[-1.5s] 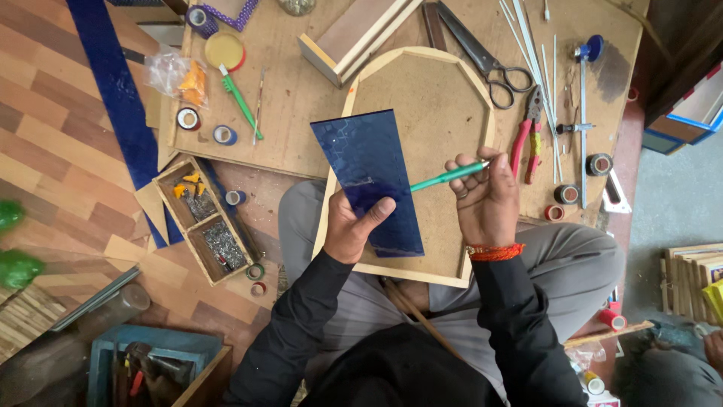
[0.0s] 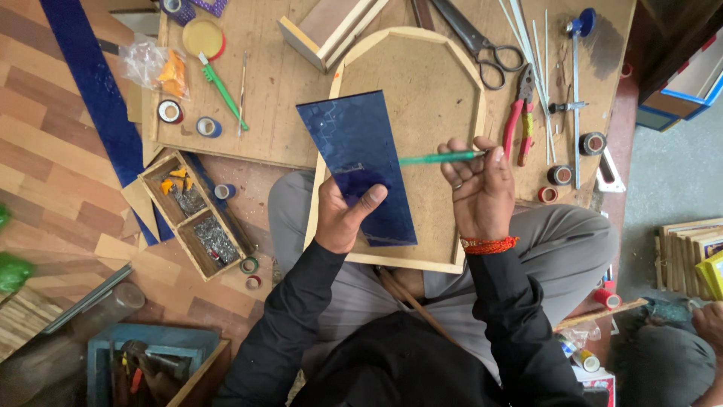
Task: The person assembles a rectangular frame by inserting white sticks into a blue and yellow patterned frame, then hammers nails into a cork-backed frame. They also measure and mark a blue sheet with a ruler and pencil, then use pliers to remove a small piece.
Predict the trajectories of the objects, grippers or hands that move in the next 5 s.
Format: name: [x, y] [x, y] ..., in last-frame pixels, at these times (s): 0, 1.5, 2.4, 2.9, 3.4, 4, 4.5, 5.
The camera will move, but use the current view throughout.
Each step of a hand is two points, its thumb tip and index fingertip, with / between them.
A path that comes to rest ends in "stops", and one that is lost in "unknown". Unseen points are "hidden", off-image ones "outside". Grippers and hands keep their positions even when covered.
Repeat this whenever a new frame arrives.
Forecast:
blue patterned glass sheet: [361, 167] [360, 165] [366, 161] [364, 151] [363, 152] [355, 150] [355, 152] [338, 149]
green pen-shaped glass cutter: [443, 157] [442, 181] [446, 174] [446, 182] [446, 181] [447, 214] [449, 220] [420, 203]
left hand: [383, 189]/[381, 174] [381, 189]/[377, 173] [386, 192]/[380, 174] [380, 193]/[376, 170] [380, 194]/[376, 168] [374, 194]/[369, 167] [373, 196]/[367, 168] [345, 171]/[340, 152]
right hand: [502, 152]/[478, 144] [500, 166]/[477, 160] [503, 171]/[481, 162] [500, 177]/[479, 171] [502, 181]/[481, 172] [501, 201]/[478, 197] [501, 204]/[478, 199] [467, 171]/[469, 164]

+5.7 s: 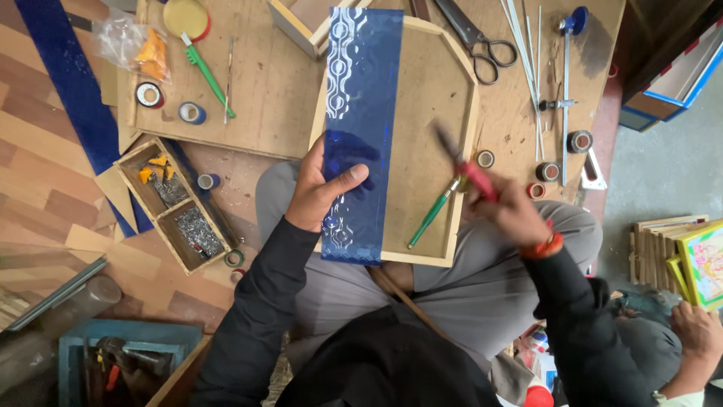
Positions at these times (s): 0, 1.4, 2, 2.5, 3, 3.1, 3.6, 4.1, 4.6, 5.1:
blue patterned glass sheet: [359, 136] [349, 142] [311, 171] [307, 165] [313, 124] [311, 90] [364, 5] outside [319, 80] [323, 131]
green pen-shaped glass cutter: [433, 214] [433, 214] [433, 214] [433, 214] [433, 214] [433, 214] [481, 165] [490, 171] [679, 106] [489, 98]
red-handled pliers: [465, 167] [444, 186] hidden hidden [550, 114] stops
arched wooden frame with backing: [398, 142] [398, 142] [398, 142] [398, 142] [398, 142] [398, 142] [398, 142] [421, 167] [581, 80] outside
narrow rectangular wooden box frame: [314, 18] [314, 18] [314, 18] [314, 18] [314, 18] [314, 18] [314, 18] outside [382, 77] [369, 159]
left hand: [363, 169]/[359, 136] [353, 165]/[352, 129] [321, 180]/[317, 158] [319, 177]/[315, 159] [314, 136]/[308, 113] [309, 95]/[302, 78] outside outside [330, 62]/[341, 55] [325, 125]/[337, 113]
right hand: [478, 210]/[469, 192] [473, 213]/[451, 203] unknown

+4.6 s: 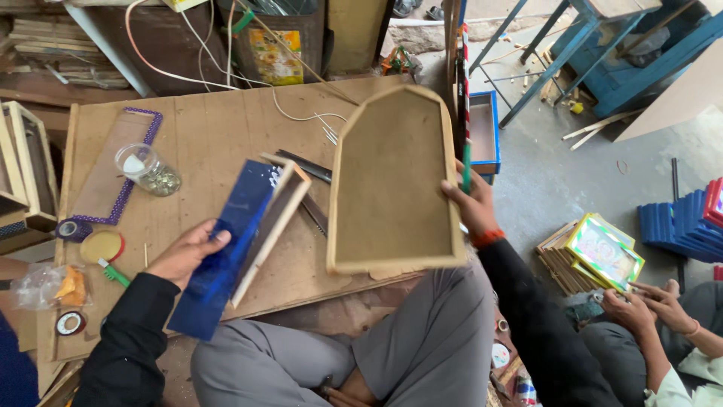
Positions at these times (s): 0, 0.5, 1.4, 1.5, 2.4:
blue patterned glass sheet: [226, 249] [243, 287] [282, 273] [288, 267] [277, 274]
green pen-shaped glass cutter: [467, 172] [361, 210] [348, 230] [362, 220] [349, 233]
arched wooden frame with backing: [393, 183] [352, 148] stops
narrow rectangular wooden box frame: [269, 230] [282, 296] [285, 300] [292, 287] [293, 291]
left hand: [230, 233]/[240, 224] [241, 281]/[252, 267] [276, 256]/[283, 237] [289, 252]/[292, 238] [220, 319]/[179, 298]
right hand: [442, 181]/[447, 156] [363, 225]/[361, 204] [344, 237]/[352, 238] [360, 229]/[360, 240] [348, 252]/[352, 251]

